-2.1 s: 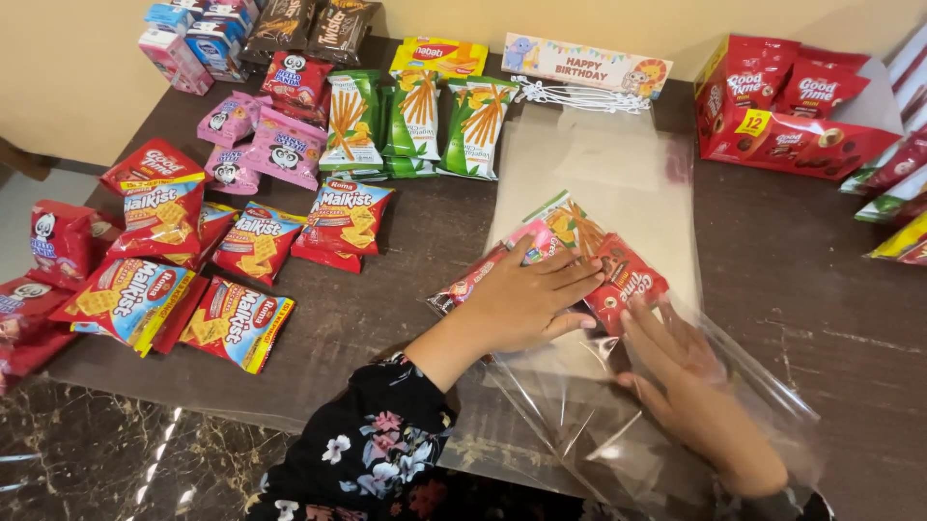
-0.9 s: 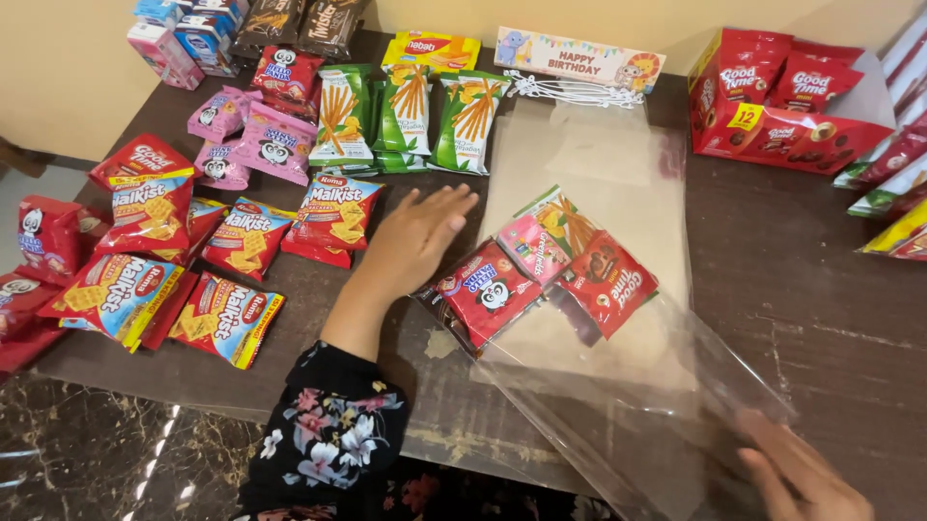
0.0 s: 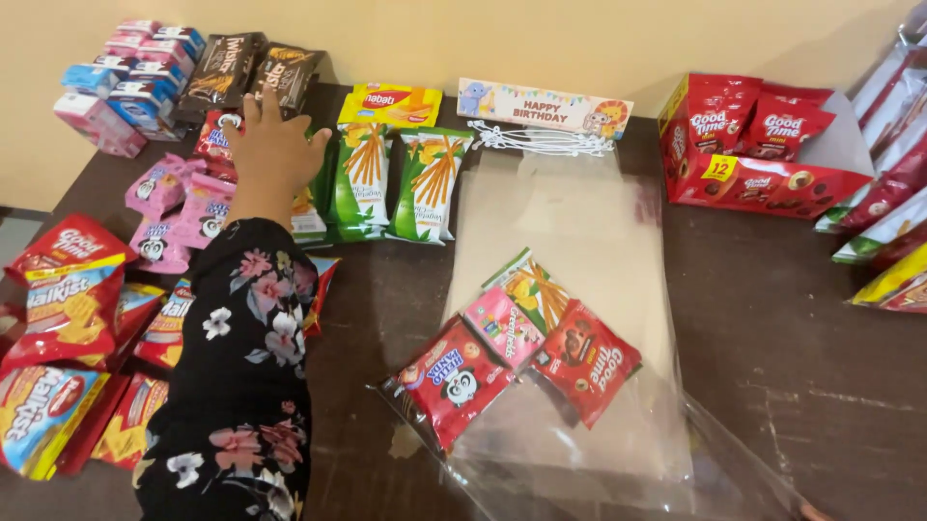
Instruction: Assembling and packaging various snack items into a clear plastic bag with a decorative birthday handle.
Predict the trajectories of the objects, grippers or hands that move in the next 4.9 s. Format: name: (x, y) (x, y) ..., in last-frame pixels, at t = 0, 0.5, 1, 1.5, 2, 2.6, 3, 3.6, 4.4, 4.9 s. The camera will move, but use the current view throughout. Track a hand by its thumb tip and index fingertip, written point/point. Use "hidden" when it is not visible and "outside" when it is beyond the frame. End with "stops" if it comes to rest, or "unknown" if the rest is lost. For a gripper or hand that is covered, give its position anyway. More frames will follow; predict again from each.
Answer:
clear plastic bag: (581, 432) (578, 419) (584, 442) (584, 442) (584, 442) (589, 448) (569, 451) (587, 443) (594, 474) (588, 466)
brown Twister wafer pack: (282, 77) (286, 69) (424, 139) outside outside outside outside outside outside (659, 492)
left hand: (326, 131)/(308, 126) (324, 125)/(296, 89) (394, 167)/(361, 104) outside outside outside outside outside outside outside

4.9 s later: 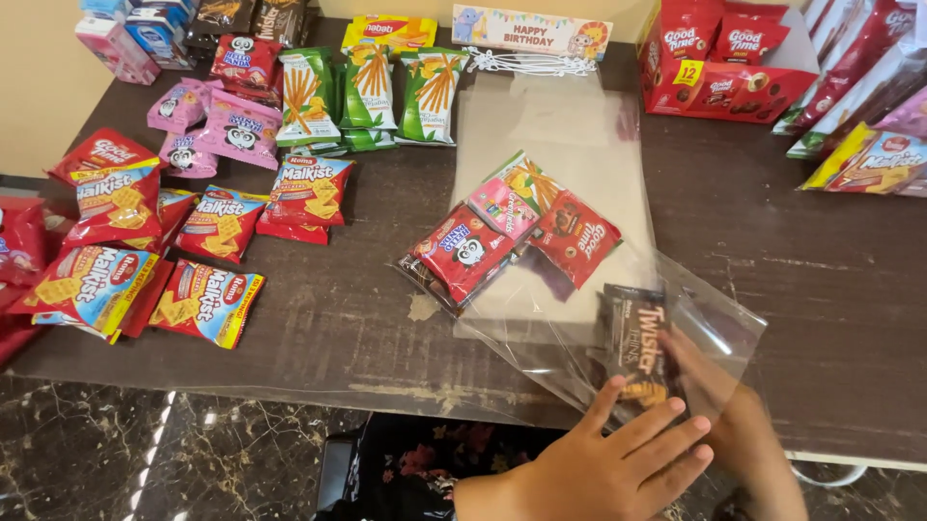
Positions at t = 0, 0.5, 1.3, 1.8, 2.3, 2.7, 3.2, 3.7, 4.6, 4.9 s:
brown Twister wafer pack: (640, 344) (595, 336) (554, 323) (513, 305) (504, 289) (492, 286) (477, 280) (456, 265) stops
red Good Time cookie pack: (575, 239) (575, 239) (575, 239) (575, 239) (575, 239) (575, 239) (575, 239) (579, 232) (546, 273) (540, 281)
left hand: (681, 484)/(707, 452) (681, 487)/(707, 452) (687, 481)/(713, 449) (693, 491)/(717, 451) (692, 479)/(714, 449) (647, 460)/(665, 391) (489, 326)/(472, 273) stops
right hand: (679, 375)/(662, 336) (630, 365)/(616, 339) (595, 353)/(577, 320) (572, 367)/(547, 330) (550, 358)/(529, 314) (537, 347)/(520, 294) (520, 352)/(510, 288) (564, 324)/(565, 266) (551, 348)/(550, 286) (548, 353)/(542, 296)

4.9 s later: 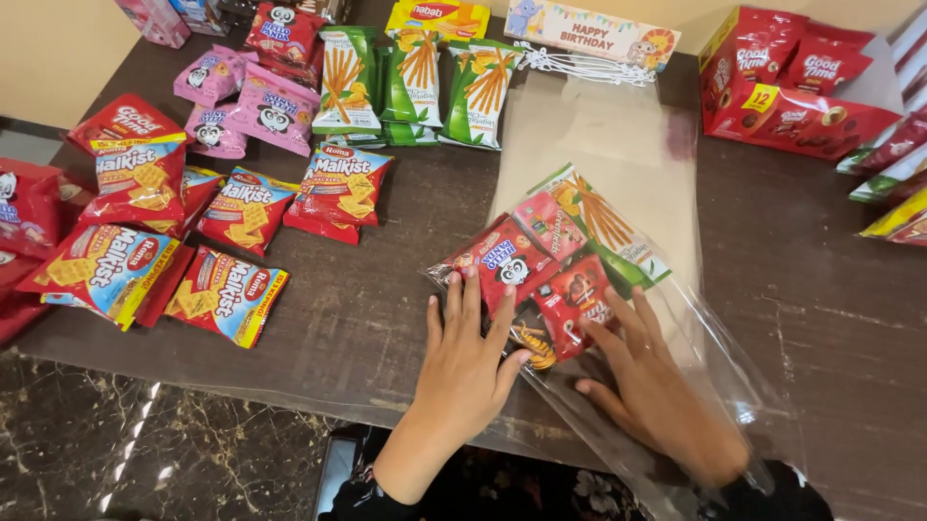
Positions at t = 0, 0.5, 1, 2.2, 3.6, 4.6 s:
red Good Time cookie pack: (577, 302) (564, 320) (619, 270) (619, 253) (617, 253) (622, 264)
left hand: (528, 351)/(510, 286) (538, 359)/(533, 302) (538, 362)/(535, 302) (538, 364)/(534, 303) (539, 364)/(533, 302) (161, 229)/(103, 192)
right hand: (582, 383)/(583, 323) (567, 398)/(563, 339) (592, 357)/(608, 293) (590, 339)/(609, 272) (592, 329)/(612, 265) (614, 369)/(636, 300)

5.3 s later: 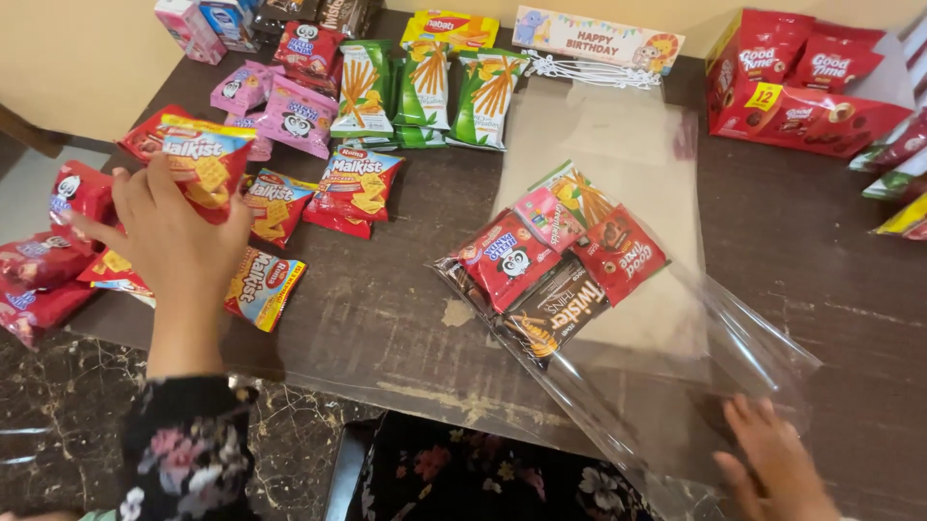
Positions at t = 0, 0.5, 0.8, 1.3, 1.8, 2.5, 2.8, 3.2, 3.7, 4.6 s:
Roma Malkist cracker pack: (200, 162) (595, 367) (608, 383) (580, 383) (587, 450) (580, 429) (593, 420) (589, 400) (605, 427) (618, 450)
left hand: (238, 202)/(181, 174) (569, 425)/(539, 349) (588, 446)/(558, 374) (512, 374)/(528, 346) (556, 444)/(578, 427) (536, 420)/(546, 371) (587, 453)/(581, 389) (587, 445)/(571, 373) (594, 470)/(581, 394) (594, 474)/(600, 414)
right hand: (733, 469)/(737, 414) (668, 469)/(671, 379) (619, 405)/(601, 377) (604, 409)/(590, 371) (639, 452)/(621, 428) (615, 474)/(624, 422) (632, 473)/(640, 425) (626, 451)/(631, 431) (654, 443)/(650, 428) (669, 446)/(659, 446)

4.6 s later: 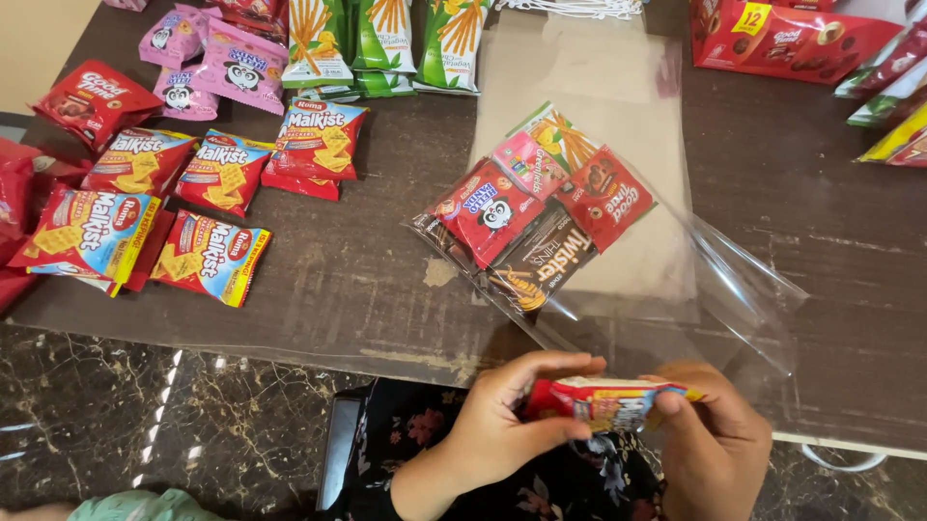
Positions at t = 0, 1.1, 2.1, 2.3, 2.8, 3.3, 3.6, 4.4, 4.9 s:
Roma Malkist cracker pack: (611, 402) (851, 437) (587, 302) (567, 276) (546, 270) (538, 267) (540, 245) (551, 245) (553, 244)
left hand: (588, 428)/(592, 367) (462, 289)/(448, 248) (503, 307)/(474, 248) (505, 308)/(473, 246) (506, 310)/(473, 249) (508, 308)/(474, 249) (581, 321)/(570, 255) (577, 315)/(567, 254) (579, 313)/(567, 254)
right hand: (662, 392)/(652, 393) (881, 465)/(856, 493) (644, 318)/(630, 292) (616, 295)/(605, 278) (592, 322)/(601, 253) (557, 329)/(543, 276) (560, 333)/(552, 277) (586, 288)/(595, 212) (596, 268)/(599, 203)

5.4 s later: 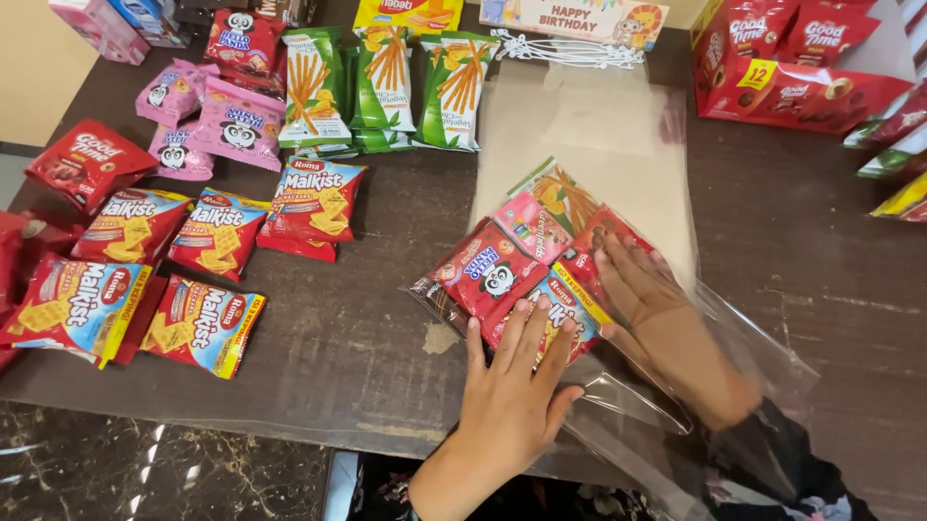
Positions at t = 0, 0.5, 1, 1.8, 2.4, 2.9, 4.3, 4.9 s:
clear plastic bag: (608, 333) (613, 335) (613, 335) (616, 339) (617, 342) (603, 334) (573, 325) (601, 314)
Roma Malkist cracker pack: (555, 313) (559, 315) (556, 315) (556, 317) (563, 326) (549, 324) (518, 281) (552, 262)
red Good Time cookie pack: (608, 249) (612, 255) (611, 256) (612, 259) (618, 266) (613, 266) (615, 273) (646, 266)
left hand: (582, 384)/(570, 324) (581, 380)/(577, 328) (579, 377)/(574, 324) (581, 382)/(576, 326) (578, 402)/(564, 335) (544, 436)/(560, 401) (474, 356)/(489, 342) (505, 331)/(521, 331)
right hand: (594, 325)/(598, 255) (594, 328)/(580, 269) (595, 317)/(586, 272) (595, 344)/(618, 267) (925, 455)/(913, 418) (670, 233)/(660, 221) (633, 210)/(630, 212) (668, 208)/(664, 207)

